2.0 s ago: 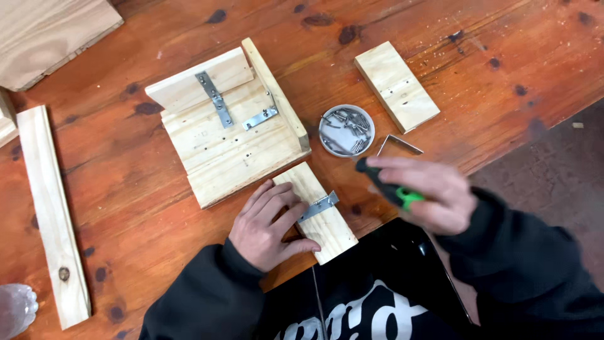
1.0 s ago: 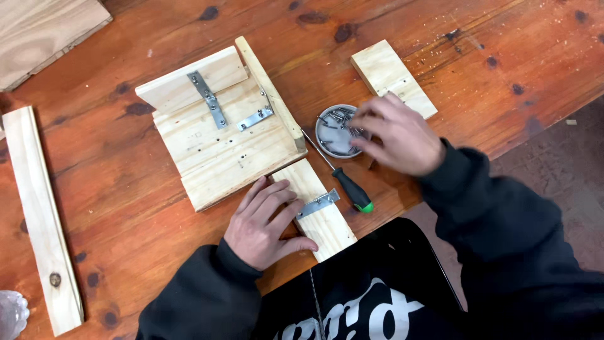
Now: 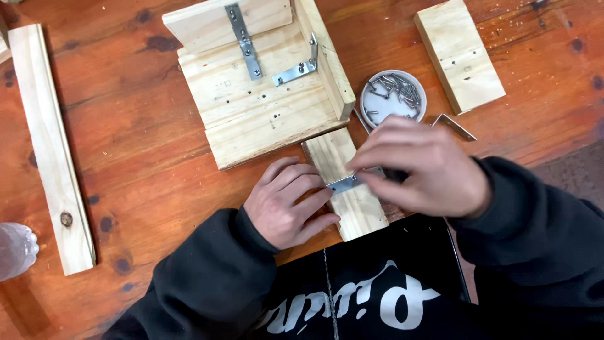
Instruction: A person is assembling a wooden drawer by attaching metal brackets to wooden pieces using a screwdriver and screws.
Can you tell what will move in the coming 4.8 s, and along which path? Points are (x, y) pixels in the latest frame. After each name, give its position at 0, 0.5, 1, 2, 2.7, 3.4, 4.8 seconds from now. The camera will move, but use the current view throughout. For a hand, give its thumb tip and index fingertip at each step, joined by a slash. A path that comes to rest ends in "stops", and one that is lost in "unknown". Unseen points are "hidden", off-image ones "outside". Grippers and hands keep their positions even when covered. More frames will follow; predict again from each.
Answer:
green and black screwdriver: (389, 170) (389, 170) (389, 170) (502, 138) (449, 177) (428, 178) (384, 160)
left hand: (342, 215)/(329, 192) (338, 214)/(324, 192) (336, 213)/(326, 193) (333, 194)/(331, 188) stops
right hand: (357, 178)/(349, 169) (333, 192)/(335, 192) (352, 196)/(359, 160) (584, 150)/(578, 83) (490, 149)/(547, 149) (484, 159)/(497, 136) (381, 168)/(433, 110)

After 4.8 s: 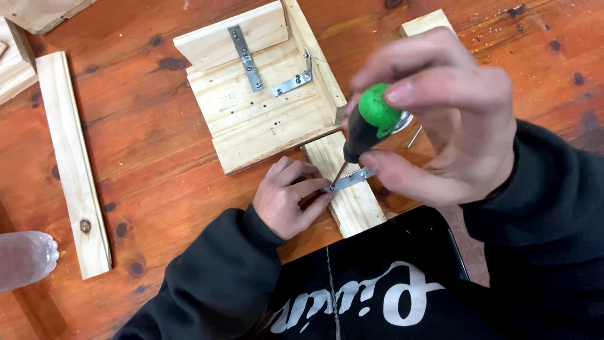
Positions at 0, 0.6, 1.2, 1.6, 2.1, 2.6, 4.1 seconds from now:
green and black screwdriver: (359, 142) (360, 155) (355, 144) (354, 155) (347, 151) (364, 151) (356, 143)
left hand: (333, 193)/(330, 183) (338, 217)/(328, 182) stops
right hand: (362, 154)/(393, 97) (361, 176)/(384, 130) (342, 169)/(376, 105) (345, 174)/(377, 122) (350, 156)/(370, 109) (348, 171)/(398, 121) (350, 152)/(357, 104)

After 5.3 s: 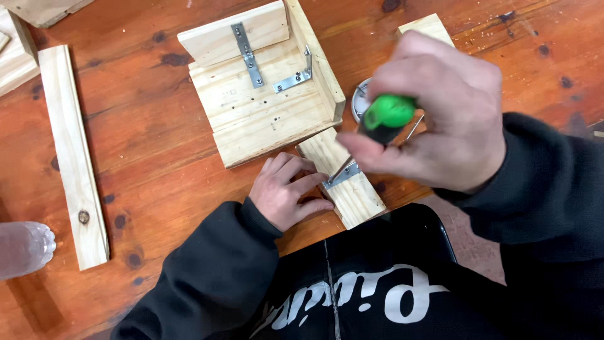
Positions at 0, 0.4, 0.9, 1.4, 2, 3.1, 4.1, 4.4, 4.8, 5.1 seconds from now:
green and black screwdriver: (370, 135) (353, 144) (360, 124) (366, 154) (445, 119) (371, 137) (388, 152) stops
wooden block with metal bracket: (341, 178) (342, 179) (341, 177) (340, 178) (344, 179) (334, 168) (340, 144) (327, 135) (362, 135) (364, 134)
small metal screw: (329, 182) (333, 181) (339, 181) (343, 188) hidden (316, 172) (321, 165) (323, 162) (364, 149) (367, 146)
left hand: (336, 205)/(325, 176) (336, 203)/(325, 177) (334, 202)/(323, 176) (335, 206)/(325, 176) (332, 183)/(333, 178) (314, 173)/(313, 171) (315, 167)/(307, 141) (319, 174)/(301, 136) (274, 163)/(269, 138) (262, 161)/(249, 103)
right hand: (332, 132)/(370, 93) (352, 163)/(344, 98) (338, 138)/(354, 79) (333, 152)/(356, 121) (433, 148)/(486, 130) (366, 155)/(376, 140) (326, 183)/(343, 125) (324, 168)/(335, 133) (371, 150)/(374, 128) (373, 146)/(376, 128)

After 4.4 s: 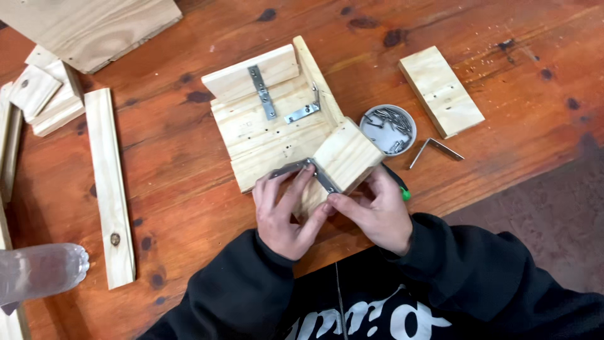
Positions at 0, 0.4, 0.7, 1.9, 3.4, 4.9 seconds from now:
wooden block with metal bracket: (335, 166) (368, 164) (370, 164) (383, 154) (337, 162) (337, 161)
partly assembled wooden drawer: (277, 117) (277, 117) (276, 116) (271, 143) (281, 177) (280, 175)
small metal screw: (332, 191) (371, 178) (373, 175) (389, 161) hidden hidden
left hand: (328, 203)/(310, 169) (286, 193)/(282, 171) (277, 189)/(265, 137) (308, 235)/(277, 169) (363, 244)/(312, 189) (358, 224)/(316, 184)
right hand: (334, 196)/(343, 164) (377, 179)/(379, 158) (379, 175)/(381, 158) (395, 157)/(393, 134) (330, 148)/(316, 120) (383, 121)/(384, 107)

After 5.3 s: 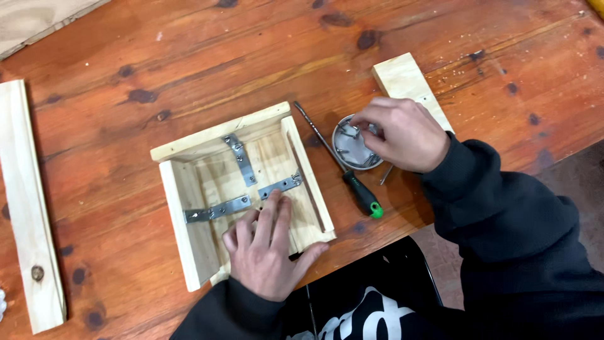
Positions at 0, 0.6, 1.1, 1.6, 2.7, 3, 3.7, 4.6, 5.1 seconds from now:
green and black screwdriver: (348, 177) (348, 177) (348, 177) (348, 177) (348, 177) (351, 176) (362, 131) (297, 143) (284, 138)
wooden block with metal bracket: (307, 177) (306, 178) (307, 176) (296, 145) (309, 175) (309, 174) (309, 173) (311, 181) (312, 181)
small metal screw: hidden hidden (340, 152) hidden (286, 181) stops
left hand: (331, 242)/(286, 200) (331, 242)/(286, 200) (329, 244)/(283, 199) (326, 245)/(280, 203) (327, 247)/(279, 201) (339, 246)/(280, 190) stops
right hand: (365, 133)/(355, 126) (360, 140)/(356, 137) (348, 159)/(333, 134) (274, 185)/(275, 188) (319, 171)/(313, 158) (357, 204)/(364, 180) (382, 150)/(437, 64) (317, 141)/(290, 100) (279, 157)/(292, 100)

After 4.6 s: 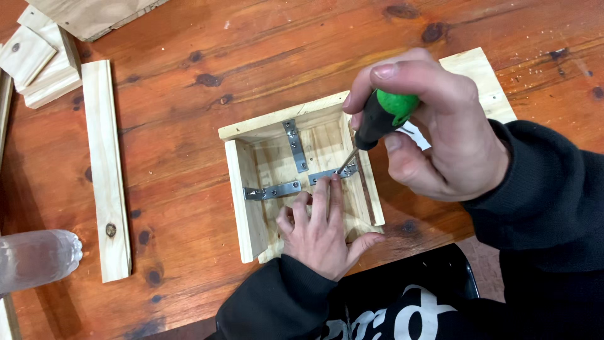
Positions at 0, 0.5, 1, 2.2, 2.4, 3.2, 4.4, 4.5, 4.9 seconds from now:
green and black screwdriver: (372, 127) (360, 122) (352, 121) (359, 137) (357, 143) (366, 145) (354, 146) (351, 144) (342, 149)
right hand: (394, 126)/(382, 80) (352, 140)/(385, 80) (330, 141)/(362, 80) (349, 144)/(401, 102) (356, 156)/(390, 116) (362, 157)/(410, 111) (345, 188)/(385, 134) (369, 161)/(382, 122) (357, 162)/(365, 134)

